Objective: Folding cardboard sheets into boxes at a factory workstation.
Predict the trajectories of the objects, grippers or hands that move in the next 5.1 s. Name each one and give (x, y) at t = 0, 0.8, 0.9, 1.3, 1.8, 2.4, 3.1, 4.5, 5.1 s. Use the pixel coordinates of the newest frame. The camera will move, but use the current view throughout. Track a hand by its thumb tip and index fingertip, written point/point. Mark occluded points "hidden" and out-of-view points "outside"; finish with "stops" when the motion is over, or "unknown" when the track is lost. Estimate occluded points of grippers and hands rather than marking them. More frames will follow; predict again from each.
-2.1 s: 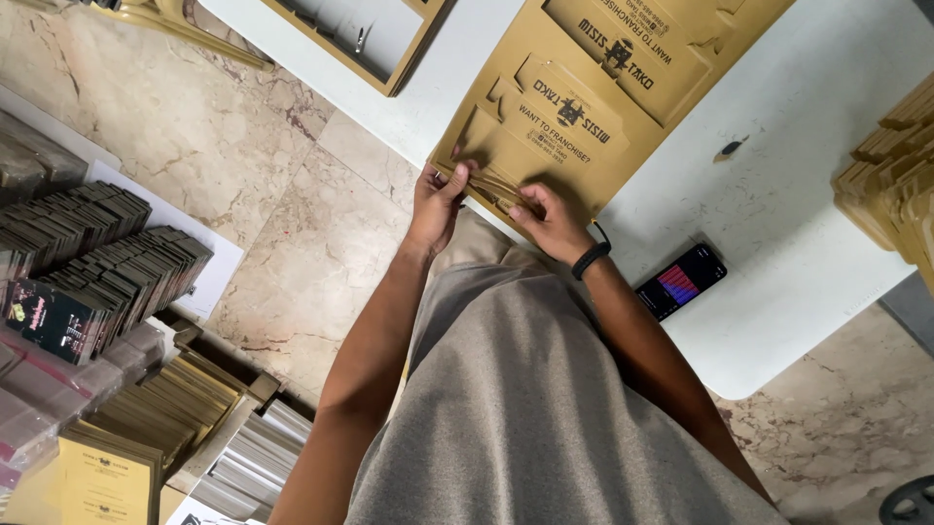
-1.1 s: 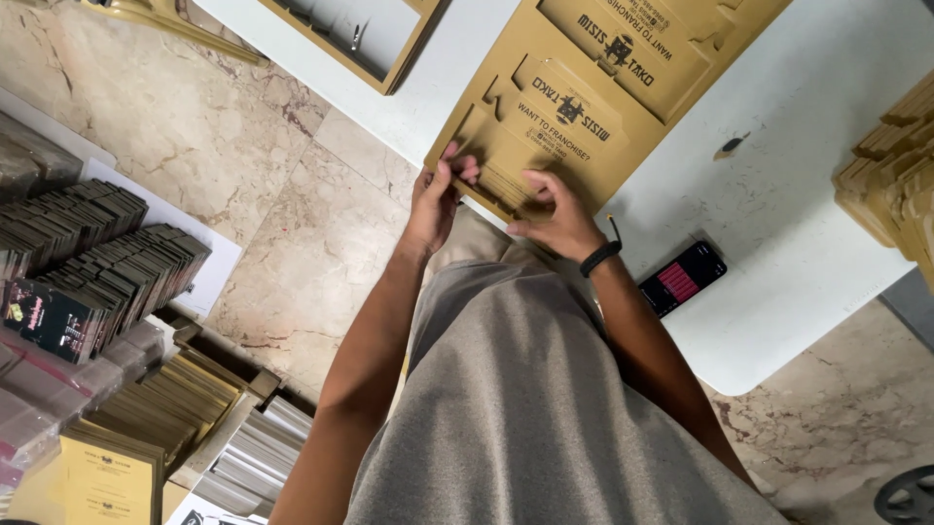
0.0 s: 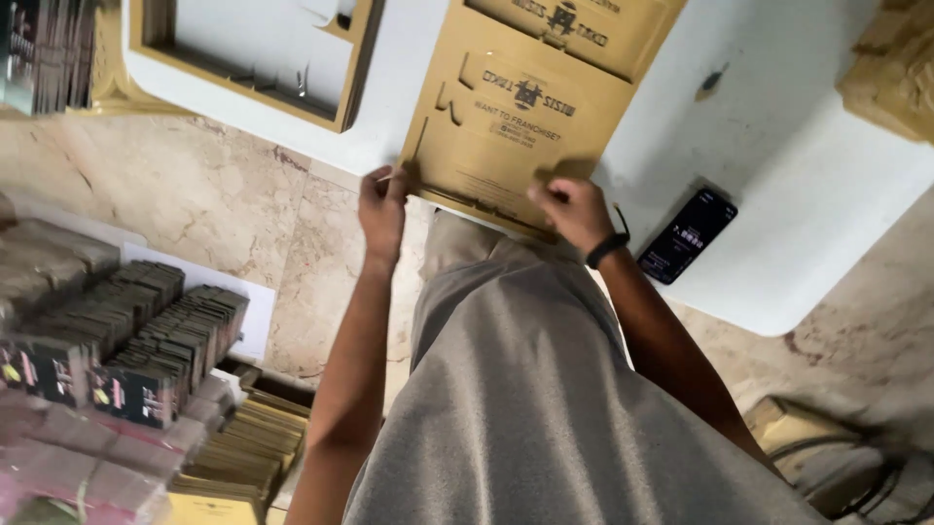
brown die-cut cardboard offcut frames: (546, 52) (538, 60) (541, 59) (537, 62) (540, 63) (553, 63) (539, 54) (531, 65) (526, 68)
left hand: (401, 170)/(390, 170) (505, 187)/(510, 117) (524, 208)/(564, 146) (521, 207)/(581, 156) (516, 177)/(575, 148) (524, 214)/(578, 139) (597, 106)/(550, 13) (575, 114)/(529, 18) (574, 138)/(547, 39)
right hand: (532, 192)/(543, 208) (553, 228)/(548, 243) (553, 230)/(550, 242) (545, 238)/(548, 243) (555, 235)/(548, 244) (572, 225)/(568, 227) (614, 108)/(613, 121) (583, 113)/(601, 125) (579, 156)/(590, 152)

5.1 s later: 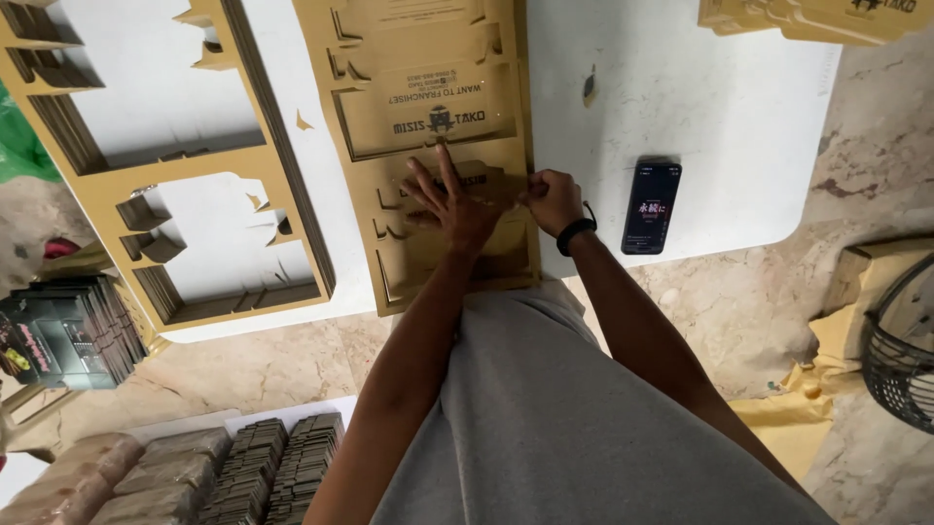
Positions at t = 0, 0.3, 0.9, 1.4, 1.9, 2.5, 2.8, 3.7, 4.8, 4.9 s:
brown die-cut cardboard offcut frames: (438, 156) (439, 158) (442, 155) (438, 154) (445, 152) (466, 151) (449, 155) (464, 149) (489, 145) (490, 142)
left hand: (507, 191)/(437, 144) (489, 189)/(434, 142) (493, 196)/(433, 144) (496, 195)/(433, 141) (507, 193)/(440, 140) (485, 190)/(429, 146) (476, 188)/(426, 148) (485, 180)/(438, 140) (466, 175)/(418, 150) (452, 193)/(421, 154)
right hand: (521, 195)/(529, 184) (516, 202)/(522, 194) (516, 210)/(543, 227) (506, 213)/(531, 234) (518, 189)/(513, 206) (519, 184)/(535, 178) (484, 190)/(509, 184) (517, 165)/(499, 188) (525, 160)/(511, 186) (527, 162)/(511, 188)

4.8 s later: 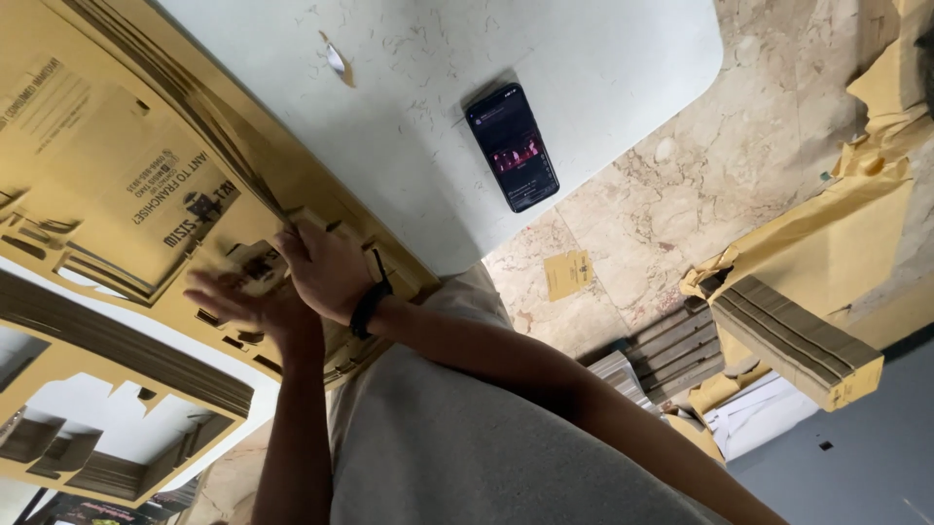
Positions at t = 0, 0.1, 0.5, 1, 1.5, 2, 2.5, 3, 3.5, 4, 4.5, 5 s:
brown die-cut cardboard offcut frames: (226, 245) (221, 243) (211, 251) (219, 247) (218, 250) (231, 241) (203, 230) (150, 188) (134, 289) outside (208, 461) (204, 435)
left hand: (269, 250)/(186, 270) (262, 282)/(170, 291) (199, 299)/(157, 290) (204, 309)/(152, 297) (194, 301)/(120, 298) (204, 312)/(145, 294) (158, 330)/(69, 296) (43, 379)/outside outside outside outside outside
right hand: (287, 227)/(296, 260) (288, 231)/(297, 264) (266, 249)/(295, 278) (288, 233)/(309, 262) (309, 214)/(308, 246) (318, 210)/(340, 231) (305, 201)/(308, 223) (290, 155)/(305, 125) (200, 299)/(130, 225) outside outside (279, 510)/(198, 435)

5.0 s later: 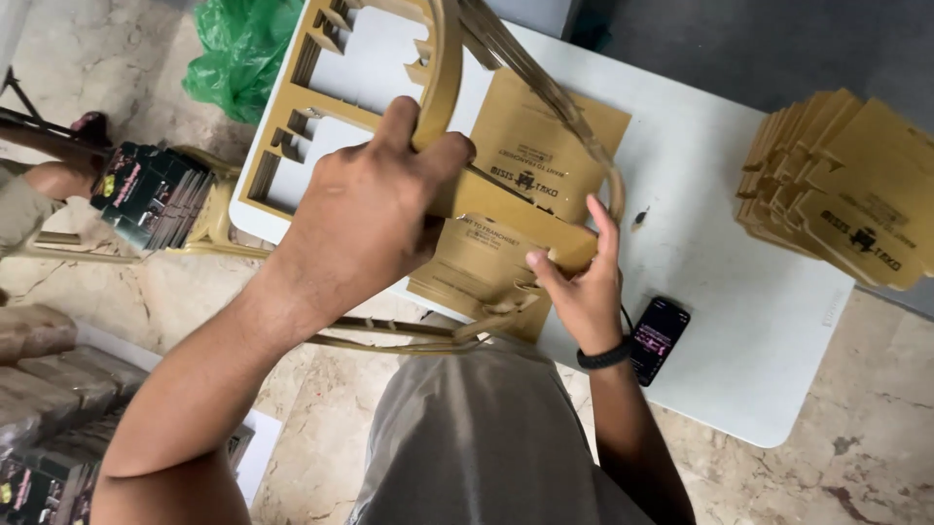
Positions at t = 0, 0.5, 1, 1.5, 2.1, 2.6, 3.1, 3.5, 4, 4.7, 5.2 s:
brown die-cut cardboard offcut frames: (504, 211) (399, 142) (326, 129) (323, 86) (379, 151) (346, 120) stops
left hand: (404, 217)/(443, 160) (271, 141)/(263, 90) (180, 106)/(173, 57) (174, 42)/outside (296, 125)/(308, 101) (299, 124)/(290, 56) (387, 209)/(385, 182) (436, 286)/(419, 241) (444, 282)/(422, 248) (444, 275)/(422, 253) (443, 271)/(425, 238)
right hand: (536, 254)/(592, 198) (439, 175)/(473, 120) (337, 139)/(358, 95) (338, 92)/(354, 42) (392, 161)/(411, 138) (411, 181)/(428, 160) (625, 376)/(663, 379) (634, 392)/(668, 384) (637, 378)/(663, 380) (646, 347)/(684, 350) (629, 350)/(683, 350)

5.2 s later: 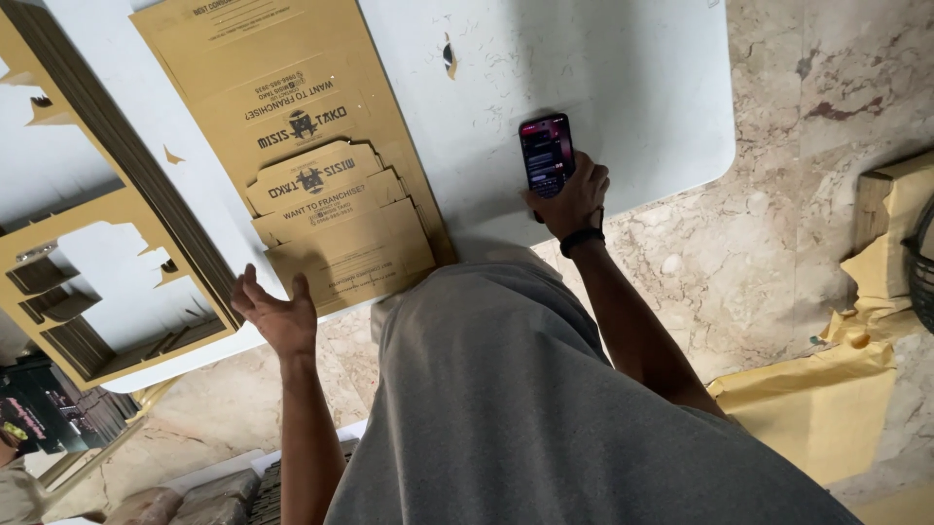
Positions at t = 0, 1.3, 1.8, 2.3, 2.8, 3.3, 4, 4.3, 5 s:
black smartphone: (549, 163) (456, 346) (453, 333) (445, 325) (450, 322) (450, 323) (450, 328) (456, 327) (463, 316)
left hand: (302, 280)/(253, 269) (375, 392)/(393, 331) (363, 401)/(398, 326) (357, 389)/(386, 309) (355, 393)/(385, 313) (364, 389)/(385, 314) (366, 395)/(397, 322) (374, 394)/(398, 321) (374, 385)/(398, 312)
right hand: (528, 198)/(576, 156) (478, 385)/(491, 277) (478, 359)/(494, 263) (473, 380)/(470, 249) (487, 345)/(484, 243) (472, 348)/(481, 255) (474, 363)/(477, 257) (485, 358)/(486, 256) (516, 326)/(501, 240)

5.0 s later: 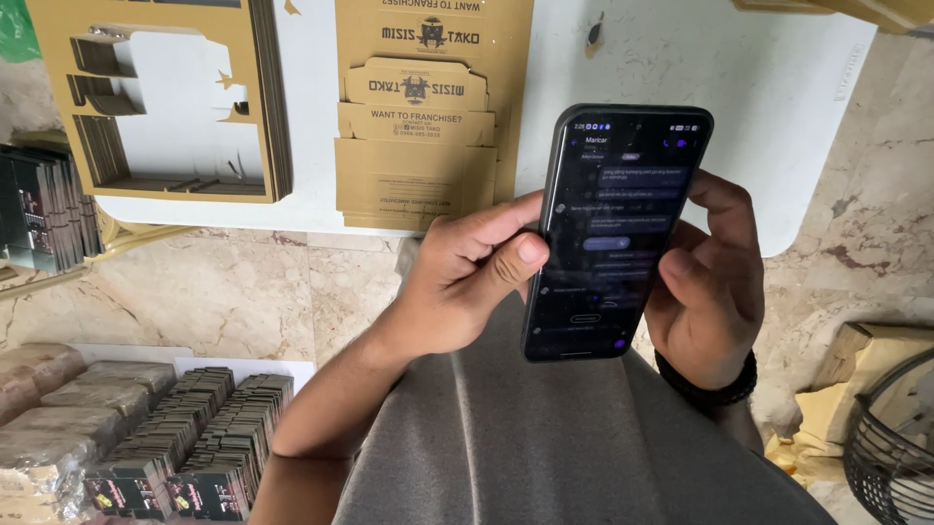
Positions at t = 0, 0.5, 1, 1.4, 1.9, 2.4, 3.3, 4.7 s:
black smartphone: (613, 233) (608, 232) (602, 223) (595, 216) (602, 229) (609, 227) (646, 177) (639, 179)
stack of printed cardboard box blanks: (414, 143) (414, 143) (414, 143) (414, 143) (414, 143) (414, 143) (414, 143) (403, 165)
left hand: (537, 248)/(574, 193) (531, 245)/(568, 192) (519, 242)/(562, 185) (514, 240)/(548, 178) (532, 241)/(567, 185) (537, 240)/(576, 186) (363, 170)/(330, 154) (357, 193)/(336, 184)
right hand: (675, 257)/(674, 178) (660, 265)/(665, 174) (599, 335)/(641, 173) (572, 331)/(623, 187) (580, 285)/(587, 215) (617, 285)/(597, 209) (686, 163)/(668, 164) (464, 216)/(489, 207)

